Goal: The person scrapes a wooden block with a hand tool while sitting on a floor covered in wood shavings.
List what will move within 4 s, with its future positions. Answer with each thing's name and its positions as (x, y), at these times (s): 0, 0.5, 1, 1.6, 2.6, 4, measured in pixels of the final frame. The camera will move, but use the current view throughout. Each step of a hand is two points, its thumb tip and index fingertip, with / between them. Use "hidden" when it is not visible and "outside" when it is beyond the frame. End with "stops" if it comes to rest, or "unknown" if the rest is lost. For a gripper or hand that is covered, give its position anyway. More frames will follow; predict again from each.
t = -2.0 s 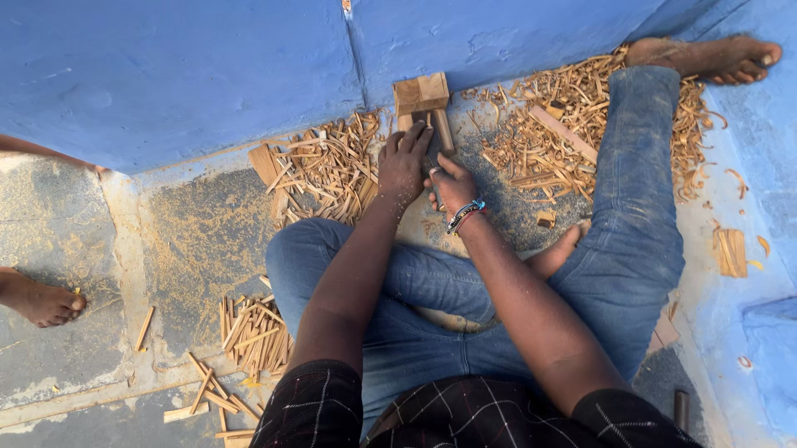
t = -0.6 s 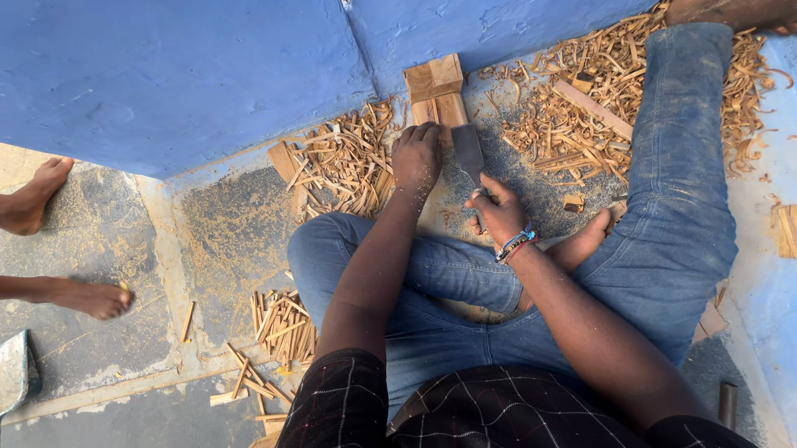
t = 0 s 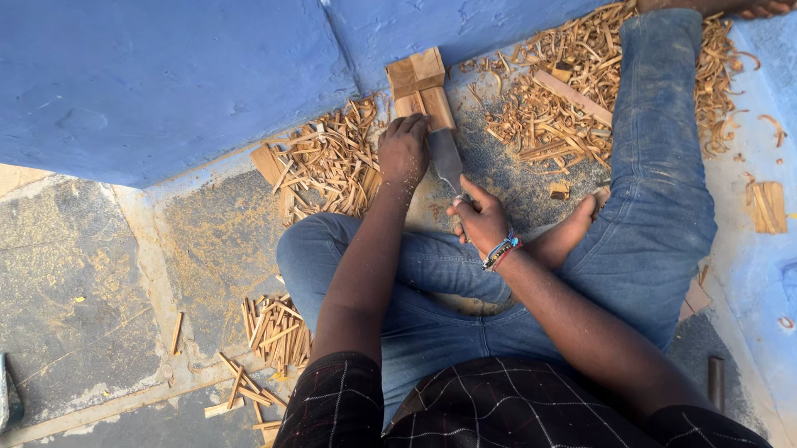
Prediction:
wide flat steel chisel: (453, 182) (447, 182) (443, 150) (476, 149) (434, 174) (450, 172)
thin wooden stick: (422, 106) (420, 106) (421, 126) (421, 126) (411, 109) (419, 114)
left hand: (422, 135)/(426, 116) (425, 142)/(432, 125) (437, 176)/(435, 134) (401, 154)/(400, 122) (412, 143)/(418, 122) (413, 141)/(418, 130)
right hand: (456, 204)/(462, 178) (449, 195)/(451, 175) (445, 162)/(447, 142) (470, 159)/(477, 145) (436, 186)/(440, 171) (454, 189)/(458, 172)

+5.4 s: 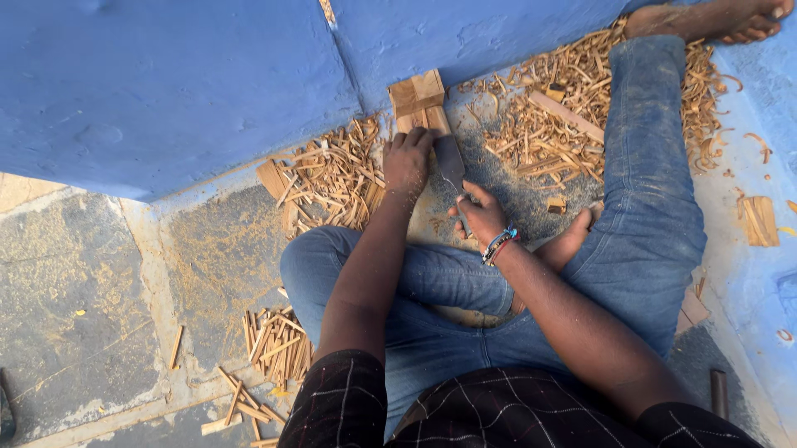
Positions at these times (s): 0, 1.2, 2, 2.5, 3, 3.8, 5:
wide flat steel chisel: (455, 184) (448, 192) (436, 184) (431, 163) (468, 180) (451, 183) (451, 192)
thin wooden stick: (426, 121) (425, 120) (420, 122) (421, 137) (420, 126) stops
left hand: (426, 148)/(431, 133) (423, 149)/(430, 133) (421, 151)/(428, 134) (424, 172)/(425, 143) (418, 155)/(425, 141) (416, 159)/(422, 140) (420, 149)/(425, 134)
right hand: (459, 199)/(463, 182) (449, 207)/(454, 186) (434, 194)/(439, 175) (432, 171)/(432, 156) (466, 193)/(464, 183) (453, 199)/(458, 187) (455, 209)/(458, 188)

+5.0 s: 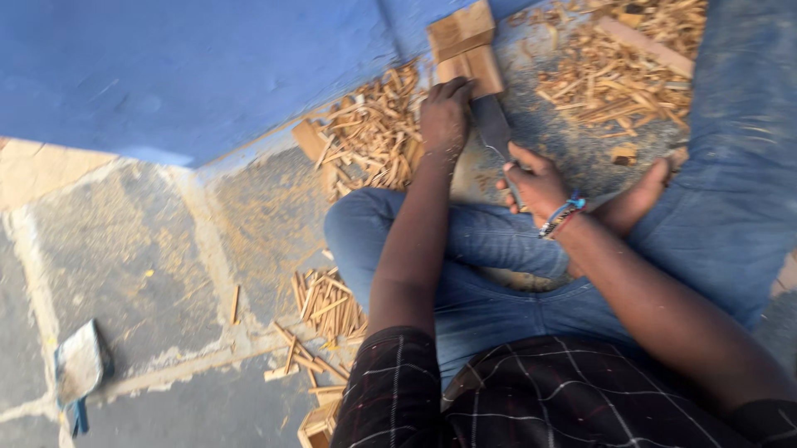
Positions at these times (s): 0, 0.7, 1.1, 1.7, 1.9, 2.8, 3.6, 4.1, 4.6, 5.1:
wide flat steel chisel: (501, 149) (493, 149) (493, 147) (494, 149) (493, 150) (496, 152) (497, 151) (481, 129) (501, 95) (511, 142)
left hand: (466, 101)/(471, 83) (462, 101)/(469, 84) (461, 102)/(470, 84) (458, 100)/(468, 83) (458, 101)/(469, 82) (470, 123)/(471, 85) (477, 119)/(474, 86) (475, 118)/(477, 83) (445, 109)/(442, 66) (458, 111)/(474, 85)
right hand: (505, 169)/(508, 145) (500, 168)/(502, 146) (501, 166)/(502, 144) (501, 167)/(503, 146) (501, 168)/(503, 146) (500, 161)/(500, 143) (501, 163)/(501, 142) (483, 137)/(478, 120) (501, 121)/(506, 95) (515, 160)/(520, 137)

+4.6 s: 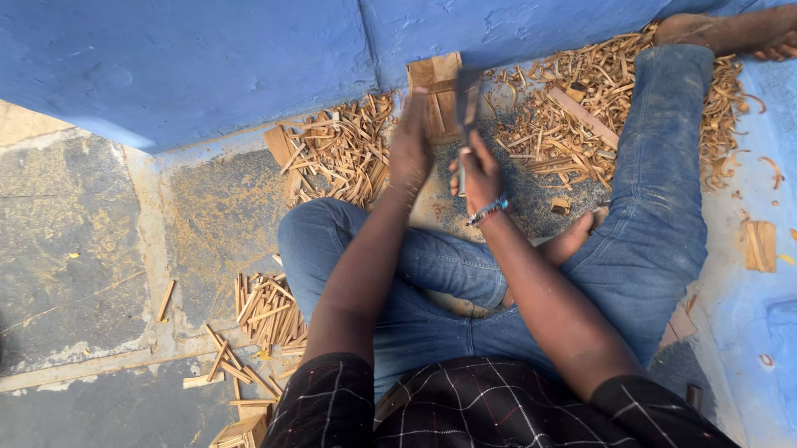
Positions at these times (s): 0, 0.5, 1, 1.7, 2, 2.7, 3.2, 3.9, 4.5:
wide flat steel chisel: (466, 128) (471, 170) (460, 170) (455, 170) (447, 156) (533, 97) (481, 139) (470, 146) (464, 146)
thin wooden stick: (440, 115) (440, 99) (440, 100) (442, 104) (446, 108) (446, 108) (436, 110) (423, 112) (410, 135)
left hand: (417, 131)/(419, 94) (428, 137)/(444, 117) (436, 135)/(444, 119) (438, 133)/(445, 119) (438, 141)/(445, 118) (417, 128)/(423, 100) (433, 129)/(441, 121) (414, 108)/(420, 100) (401, 126)/(408, 115)
right hand: (464, 149)/(470, 129) (473, 185)/(479, 167) (462, 180)/(467, 167) (456, 177)/(460, 164) (447, 161)/(449, 149) (524, 114)/(510, 105) (479, 154)/(473, 153) (465, 166)/(464, 163) (460, 165)/(458, 164)

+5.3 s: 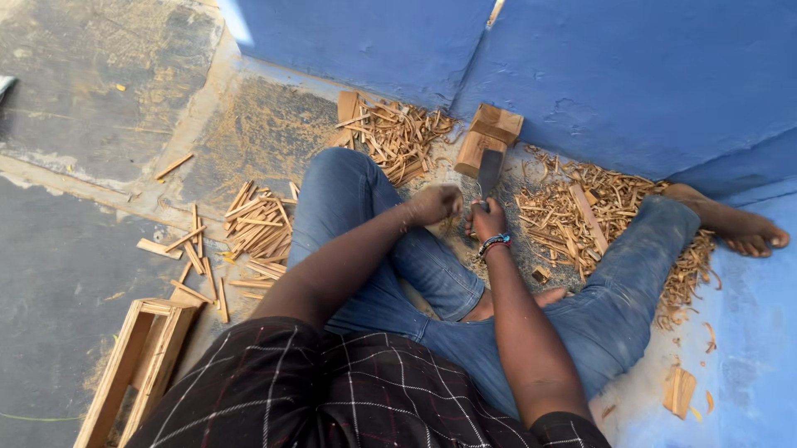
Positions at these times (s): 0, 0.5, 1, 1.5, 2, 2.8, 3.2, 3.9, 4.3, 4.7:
wide flat steel chisel: (486, 193) (494, 196) (497, 184) (492, 196) (492, 198) (484, 200) (483, 202) (483, 198) (489, 209) (487, 206)
left hand: (454, 213)/(458, 207) (382, 172)/(388, 162) (258, 196)/(232, 171) (403, 155)/(403, 133) (414, 166)/(421, 137) (403, 135)/(405, 123) (386, 123)/(387, 114) (393, 117)/(392, 107) (395, 115)/(395, 116) (392, 118)/(395, 118)
right hand: (473, 203)/(473, 206) (479, 205)/(481, 206) (480, 200)/(484, 201) (474, 210)/(479, 207) (472, 212)/(479, 211) (466, 212)/(471, 210) (467, 216)/(471, 212) (468, 214)/(473, 210) (473, 224)/(477, 219) (470, 221)/(476, 216)

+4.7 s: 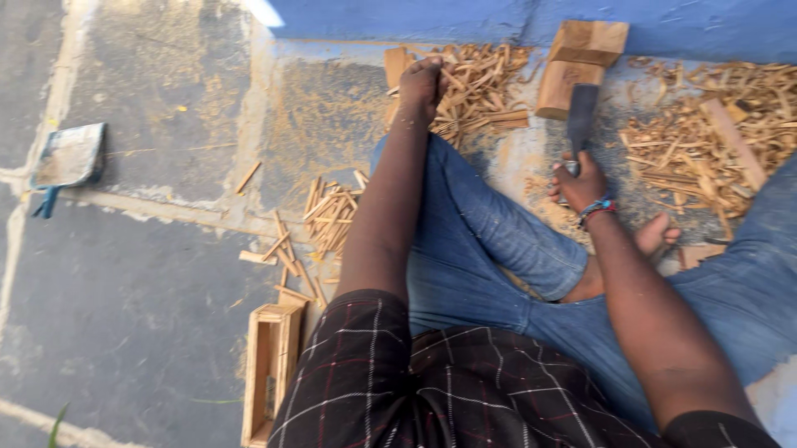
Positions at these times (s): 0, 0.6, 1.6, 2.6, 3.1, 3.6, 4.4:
wide flat steel chisel: (577, 143) (573, 138) (569, 139) (555, 135) (553, 140) (551, 142) (550, 151)
thin wooden stick: (437, 63) hidden hidden (542, 80) (542, 78) (545, 78) (542, 85)
left hand: (438, 62)/(441, 61) (482, 112)/(489, 110) (504, 131)/(509, 126) (530, 113)/(532, 97) (523, 106)/(532, 96) (523, 104)/(533, 95) (525, 110)/(539, 94)
right hand: (555, 167)/(562, 158) (552, 158)/(557, 152) (552, 159)/(558, 152) (541, 153)/(540, 151) (540, 156)/(539, 159) (534, 160)/(537, 160) (533, 169)/(540, 164)

